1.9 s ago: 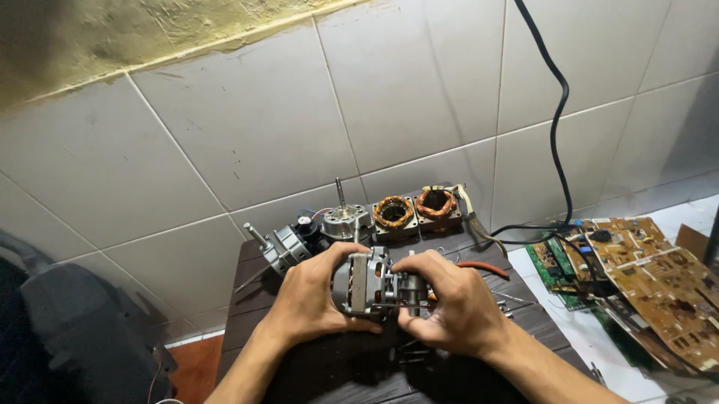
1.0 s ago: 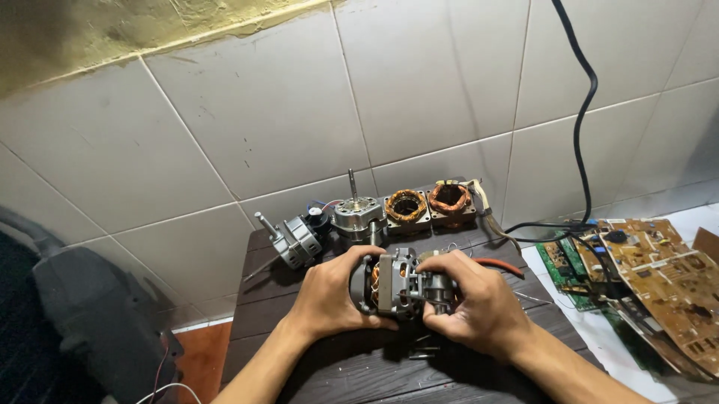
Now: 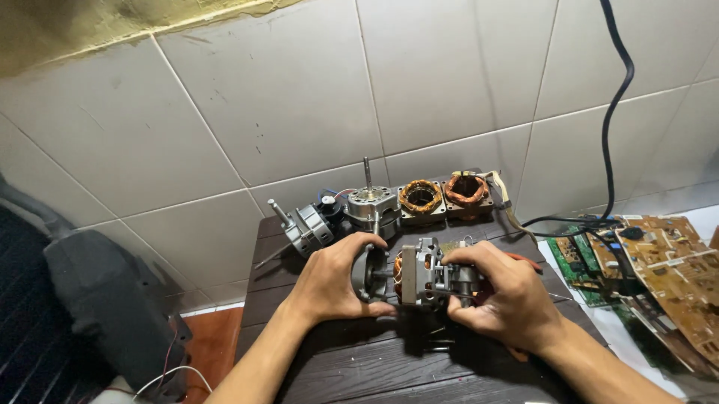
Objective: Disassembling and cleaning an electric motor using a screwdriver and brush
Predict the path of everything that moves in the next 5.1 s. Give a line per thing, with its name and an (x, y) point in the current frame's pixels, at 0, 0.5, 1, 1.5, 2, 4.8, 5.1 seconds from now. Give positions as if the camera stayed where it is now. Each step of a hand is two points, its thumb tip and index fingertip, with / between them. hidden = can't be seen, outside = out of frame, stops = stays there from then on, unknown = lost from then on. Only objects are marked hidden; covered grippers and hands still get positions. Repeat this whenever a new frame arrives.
grey metal motor end cover: (366, 275) (361, 272) (340, 261) (324, 268) (315, 270) stops
copper-wound stator with rotor shaft: (408, 276) (409, 277) (438, 266) (427, 266) (413, 277) (353, 287) (381, 277)
motor rear housing with gearbox: (443, 277) (446, 278) (472, 268) (461, 266) (446, 283) hidden hidden
left hand: (394, 313)/(383, 247) (393, 309)/(377, 245) (371, 293)/(357, 235) (342, 277)/(322, 232) (419, 308)/(385, 285) (333, 310)/(378, 314) (363, 243)/(390, 259)
right hand: (458, 296)/(449, 260) (454, 299)/(450, 263) (484, 286)/(482, 251) (463, 298)/(473, 257) (463, 317)/(460, 278) (391, 271)/(384, 219) (394, 292)/(395, 220)

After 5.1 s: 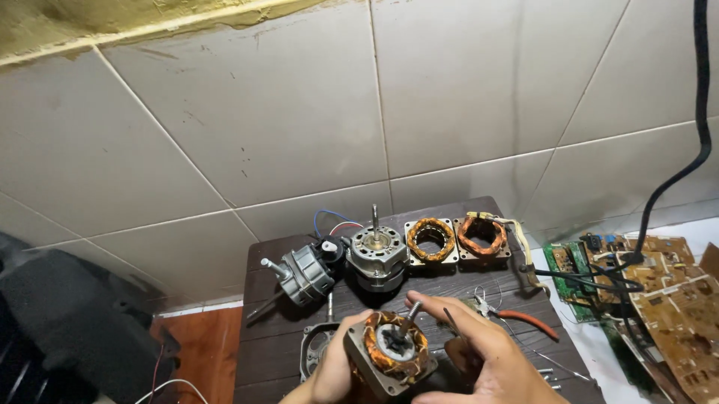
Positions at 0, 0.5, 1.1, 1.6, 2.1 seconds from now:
copper-wound stator with rotor shaft: (391, 350) (410, 370) (417, 344) (419, 347) (418, 365)
thin metal pick tool: (451, 320) (440, 327) (453, 307) (502, 298) (463, 313)
left hand: (371, 306)/(400, 327) (396, 322)/(381, 383) (411, 342)/(412, 337) (407, 340)/(401, 348) (404, 349)/(386, 366)
right hand: (413, 401)/(411, 298) outside/(409, 314) (422, 380)/(427, 348) (463, 318)/(457, 302) (448, 331)/(448, 328)

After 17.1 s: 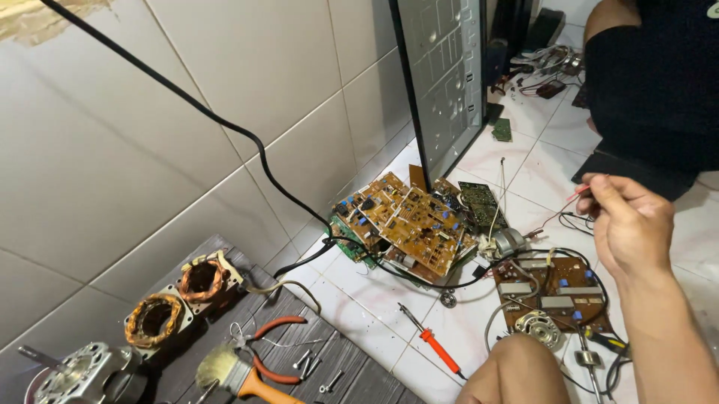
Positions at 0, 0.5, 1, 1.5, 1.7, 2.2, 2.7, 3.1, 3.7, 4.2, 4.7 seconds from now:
thin red wire: (575, 198) (613, 139) (481, 238) (376, 295) (337, 272) (341, 233) (355, 214) (389, 212) (394, 234) (398, 240) (369, 234)
red-handled cutting pliers: (261, 346) (261, 346) (261, 346) (261, 346) (261, 346) (263, 357) (331, 373) (444, 341) (446, 333) (432, 315) (441, 305)
right hand: (592, 181)/(590, 184) (631, 145)/(620, 150) (487, 253)/(478, 250) (390, 326)/(381, 344) (305, 374)/(303, 364) (268, 331)/(275, 322) (336, 369)/(364, 375) (462, 317)/(436, 334) (454, 318)/(460, 347) (439, 306)/(445, 330) (448, 299)/(456, 324)

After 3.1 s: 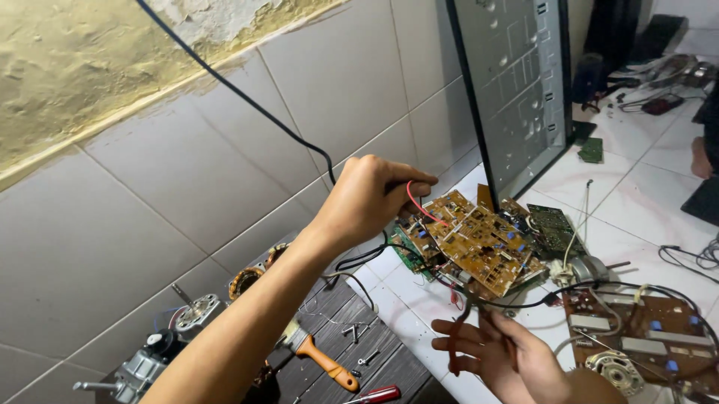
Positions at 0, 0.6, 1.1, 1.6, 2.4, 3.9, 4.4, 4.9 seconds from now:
thin red wire: (417, 203) (420, 220) (422, 225) (403, 221) (258, 306) hidden hidden hidden
red-handled cutting pliers: (472, 327) (474, 320) (464, 304) (477, 300) (432, 289) hidden (496, 291) (517, 321)
left hand: (422, 188)/(436, 185) (436, 201)/(445, 199) (440, 204)/(449, 202) (415, 201)/(423, 198) (236, 312)/(252, 314) unknown
right hand: (494, 311)/(467, 322) (487, 311)/(489, 337) (474, 300)/(478, 321) (488, 298)/(493, 322) (432, 303)/(423, 313) unknown

